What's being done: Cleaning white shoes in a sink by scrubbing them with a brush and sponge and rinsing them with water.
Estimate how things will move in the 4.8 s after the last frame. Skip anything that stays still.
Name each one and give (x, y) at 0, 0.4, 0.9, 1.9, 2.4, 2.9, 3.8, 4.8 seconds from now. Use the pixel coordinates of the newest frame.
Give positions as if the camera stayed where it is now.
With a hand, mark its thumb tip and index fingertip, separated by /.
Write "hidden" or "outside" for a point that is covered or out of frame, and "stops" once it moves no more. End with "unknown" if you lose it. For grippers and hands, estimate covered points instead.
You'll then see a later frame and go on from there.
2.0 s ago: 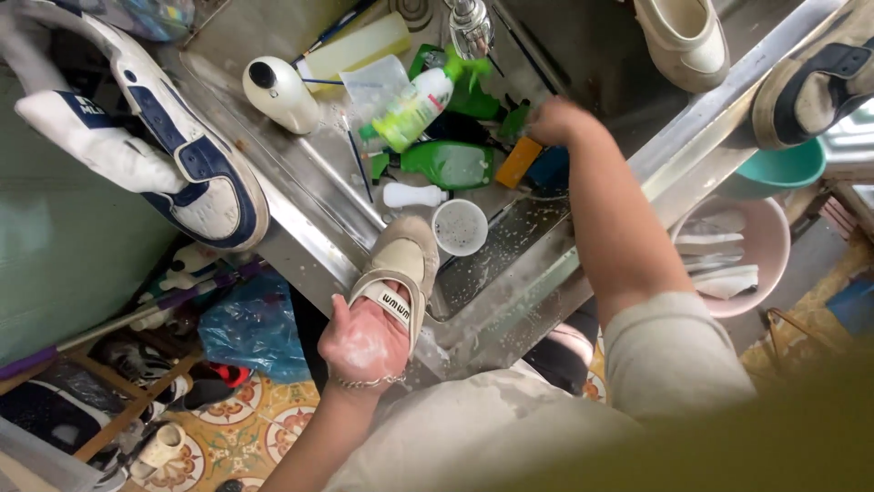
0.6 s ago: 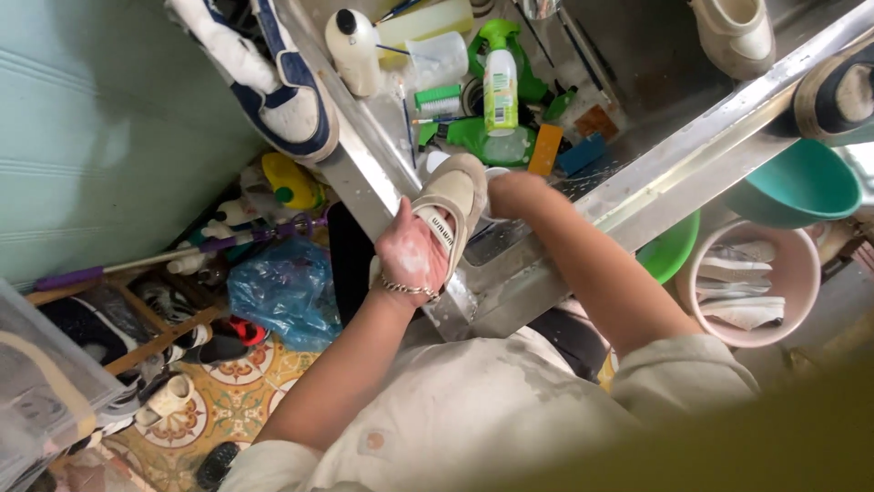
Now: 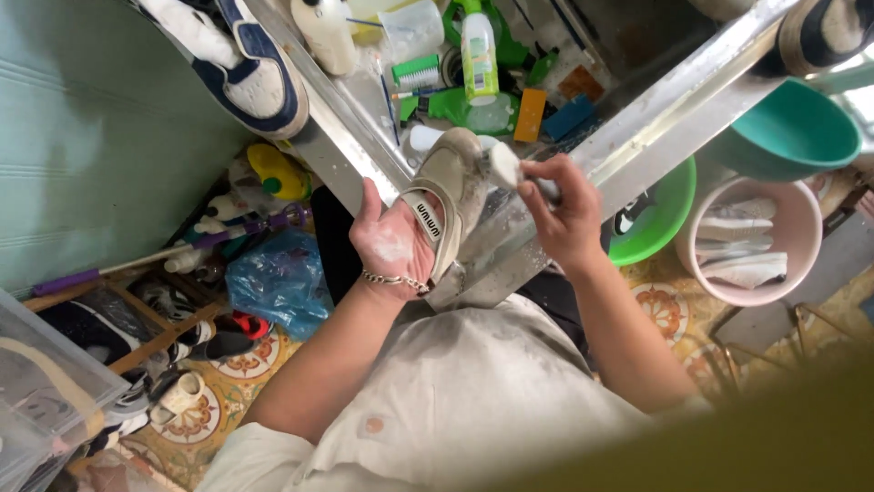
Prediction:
beige strap shoe with brown heel stripes: (448, 198) (458, 212) (466, 206) (466, 215) (470, 222) (471, 221) (470, 219) (445, 207)
white scrub brush with dark bristles: (519, 174) (529, 169) (488, 226) (510, 213) (534, 168) (536, 188) (532, 203) (534, 202)
left hand: (362, 174)/(445, 173) (376, 174)/(463, 172) (386, 165)/(473, 175) (396, 170)/(485, 175) (400, 168)/(489, 174) (404, 169)/(490, 175) (406, 171)/(485, 176) (379, 229)/(421, 215)
right hand: (523, 185)/(526, 165) (521, 185)/(528, 191) (504, 220)/(511, 234) (523, 193)/(534, 215) (530, 175)/(546, 178) (537, 182)/(553, 187) (533, 191)/(548, 201) (538, 193)/(548, 197)

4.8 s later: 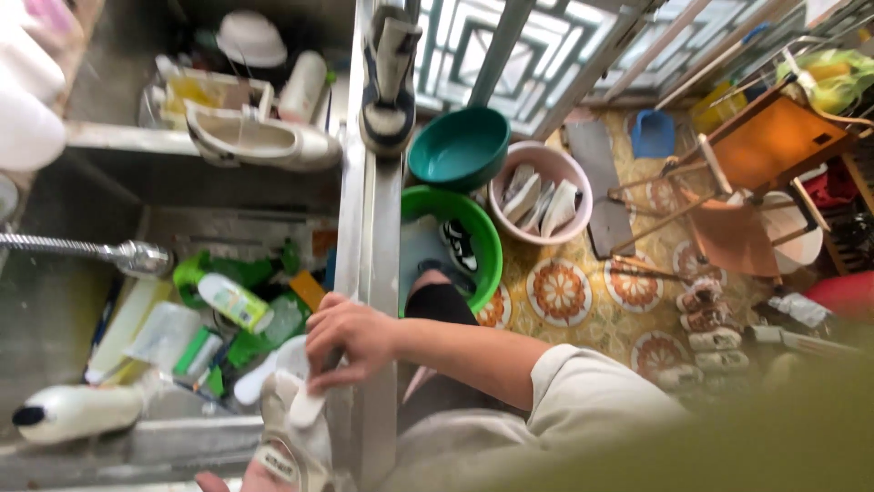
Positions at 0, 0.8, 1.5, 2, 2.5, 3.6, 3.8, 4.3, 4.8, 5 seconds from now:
beige strap shoe with brown heel stripes: (294, 437) (314, 393) (278, 453) (275, 445) (280, 439) (297, 426) (299, 429) (275, 429) (282, 432) (278, 421)
white scrub brush with dark bristles: (314, 394) (313, 342) (318, 378) (304, 342) (315, 356) (324, 348) (325, 351) (321, 353) (312, 360) (315, 423)
left hand: outside/(280, 467) (226, 439)/(288, 398) (177, 465)/(266, 411) (165, 478)/(260, 417) (179, 475)/(264, 410) (204, 460)/(288, 400) (209, 456)/(290, 401) (200, 464)/(271, 410) (208, 466)/(269, 408) (207, 474)/(264, 402)
right hand: (305, 389)/(324, 375) (323, 356)/(329, 342) (313, 380)/(345, 362) (303, 363)/(304, 352) (324, 389)/(304, 373) (334, 381)/(310, 365) (333, 389)/(310, 366) (334, 367)/(331, 365) (324, 375)/(326, 371) (326, 400)/(331, 403)

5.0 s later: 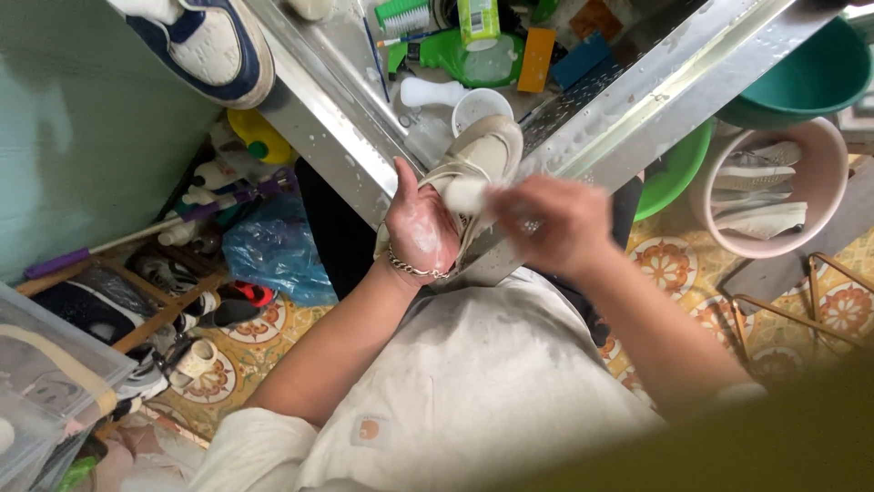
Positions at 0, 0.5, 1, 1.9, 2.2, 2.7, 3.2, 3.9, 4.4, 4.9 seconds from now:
beige strap shoe with brown heel stripes: (471, 171) (472, 170) (474, 179) (467, 186) (475, 181) (440, 207) (449, 212) (451, 210) (434, 215) (450, 209)
white scrub brush with dark bristles: (485, 201) (490, 197) (535, 149) (501, 182) (492, 196) (532, 159) (549, 164) (560, 151) (483, 179) (504, 179)
left hand: (390, 152)/(475, 142) (397, 145)/(483, 148) (400, 147)/(483, 148) (396, 150)/(480, 153) (406, 150)/(486, 149) (509, 261)/(506, 203) (518, 262)/(502, 210) (523, 266)/(489, 209) (512, 263)/(505, 216) (520, 263)/(507, 222)
right hand: (510, 193)/(514, 200) (508, 197)/(514, 206) (533, 176)/(545, 183) (512, 187)/(517, 187) (518, 190)/(515, 199) (531, 177)/(534, 179) (551, 176)/(560, 176) (547, 165)/(560, 157) (485, 190)/(496, 190) (522, 182)/(523, 182)

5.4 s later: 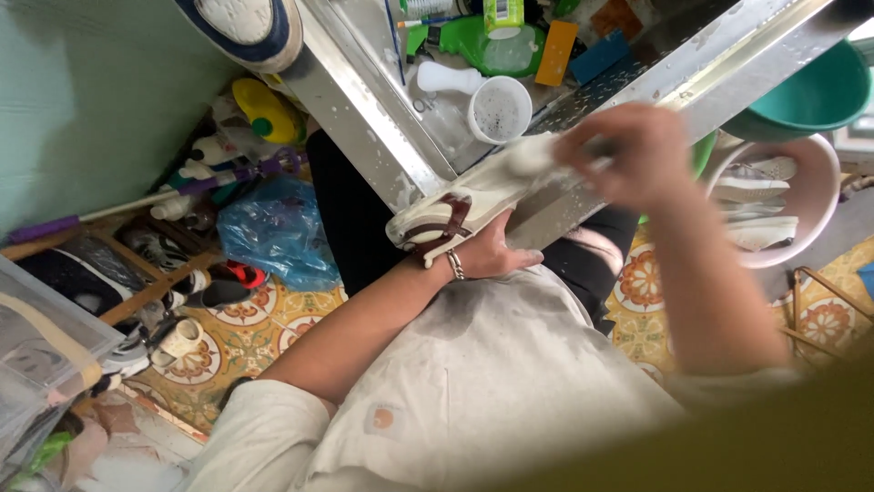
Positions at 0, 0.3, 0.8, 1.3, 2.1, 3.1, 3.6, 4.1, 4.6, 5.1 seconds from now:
beige strap shoe with brown heel stripes: (471, 198) (473, 194) (466, 192) (468, 197) (472, 185) (435, 166) (437, 177) (453, 172) (462, 178) (460, 174)
white scrub brush with dark bristles: (552, 154) (562, 159) (474, 223) (548, 149) (494, 211) (483, 155) (474, 156) (496, 124) (526, 104) (503, 125)
left hand: (539, 246)/(527, 209) (537, 246)/(524, 204) (539, 251)/(522, 200) (546, 252)/(521, 191) (508, 239)/(538, 238) (409, 170)/(423, 150) (462, 139)/(445, 133) (462, 161)/(467, 154) (467, 167)/(474, 156) (471, 158)/(470, 151)
right hand: (550, 169)/(558, 166) (559, 173)/(567, 176) (494, 221)/(495, 214) (547, 180)/(542, 169) (527, 205)/(530, 216) (498, 138)/(505, 146) (488, 125)/(506, 136) (509, 101)/(508, 114) (525, 84)/(539, 112) (514, 103)/(523, 106)

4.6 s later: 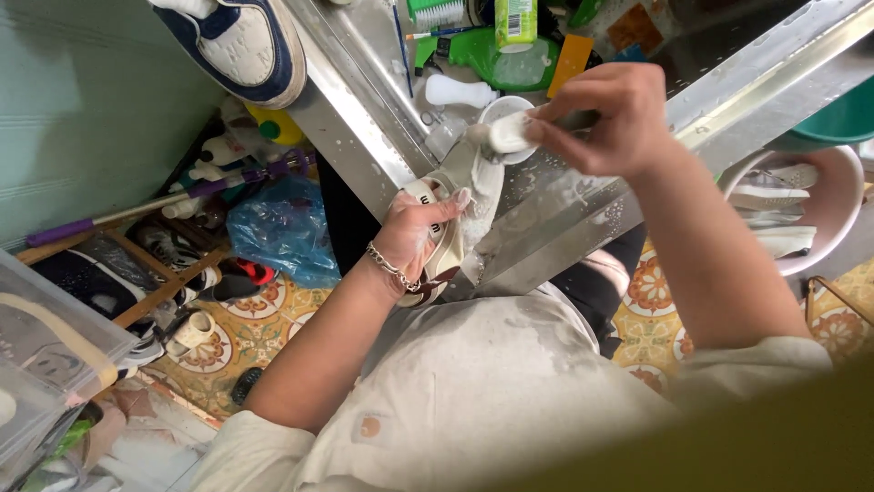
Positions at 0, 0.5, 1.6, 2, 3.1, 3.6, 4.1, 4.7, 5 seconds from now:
beige strap shoe with brown heel stripes: (462, 212) (459, 209) (454, 199) (454, 201) (418, 191) (435, 186) (436, 179) (422, 177) (417, 178)
white scrub brush with dark bristles: (530, 128) (506, 148) (521, 99) (501, 78) (418, 93) stops
orange and green sponge: (635, 27) (635, 27) (635, 27) (635, 27) outside outside outside outside outside
left hand: (466, 202)/(474, 189) (471, 194)/(471, 185) (459, 195)/(462, 190) (452, 190)/(461, 168) (413, 178)/(424, 172) (428, 165)/(434, 150) (425, 155)/(431, 151) (431, 142)/(423, 142) (416, 141)/(410, 141)
right hand: (526, 129)/(540, 154) (514, 145)/(525, 145) (486, 137)/(505, 98) (494, 114)/(493, 97) outside outside outside outside outside

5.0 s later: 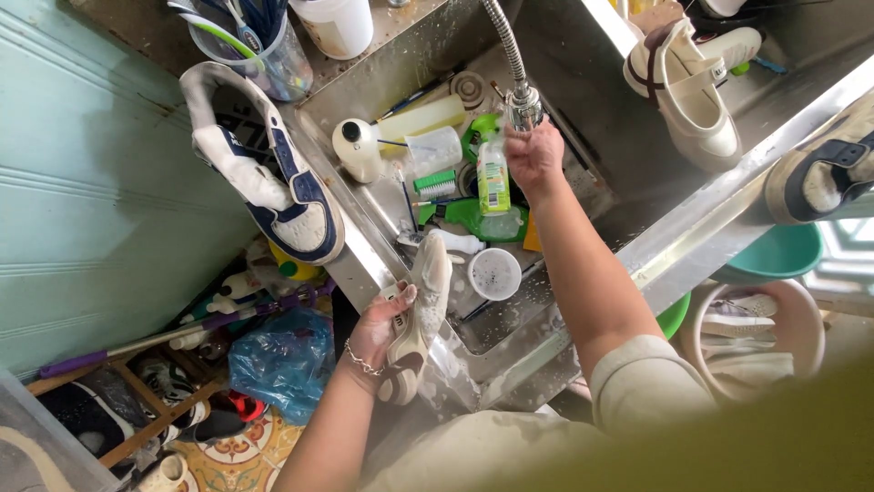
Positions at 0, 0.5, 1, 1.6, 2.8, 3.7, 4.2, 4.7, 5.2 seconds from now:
beige strap shoe with brown heel stripes: (421, 314) (427, 325) (424, 308) (456, 325) (477, 345) (472, 344) stops
orange and green sponge: (527, 139) (438, 40) (474, 137) (516, 254) (535, 317) (523, 315) (516, 322) stops
left hand: (421, 285)/(415, 284) (420, 298)/(425, 290) (427, 283)/(418, 282) (468, 317)/(454, 304) (489, 327)/(489, 320) (493, 328)/(485, 309) (492, 327)/(484, 310) (484, 325)/(481, 311) (491, 320)/(484, 303)
right hand: (536, 122)/(527, 111) (416, 40)/(430, 38) (406, 60)/(416, 87) (510, 257)/(519, 248) (537, 298)/(520, 292) (529, 301)/(516, 298) (520, 311)/(504, 308) (513, 318)/(498, 319) (518, 322)/(502, 313)

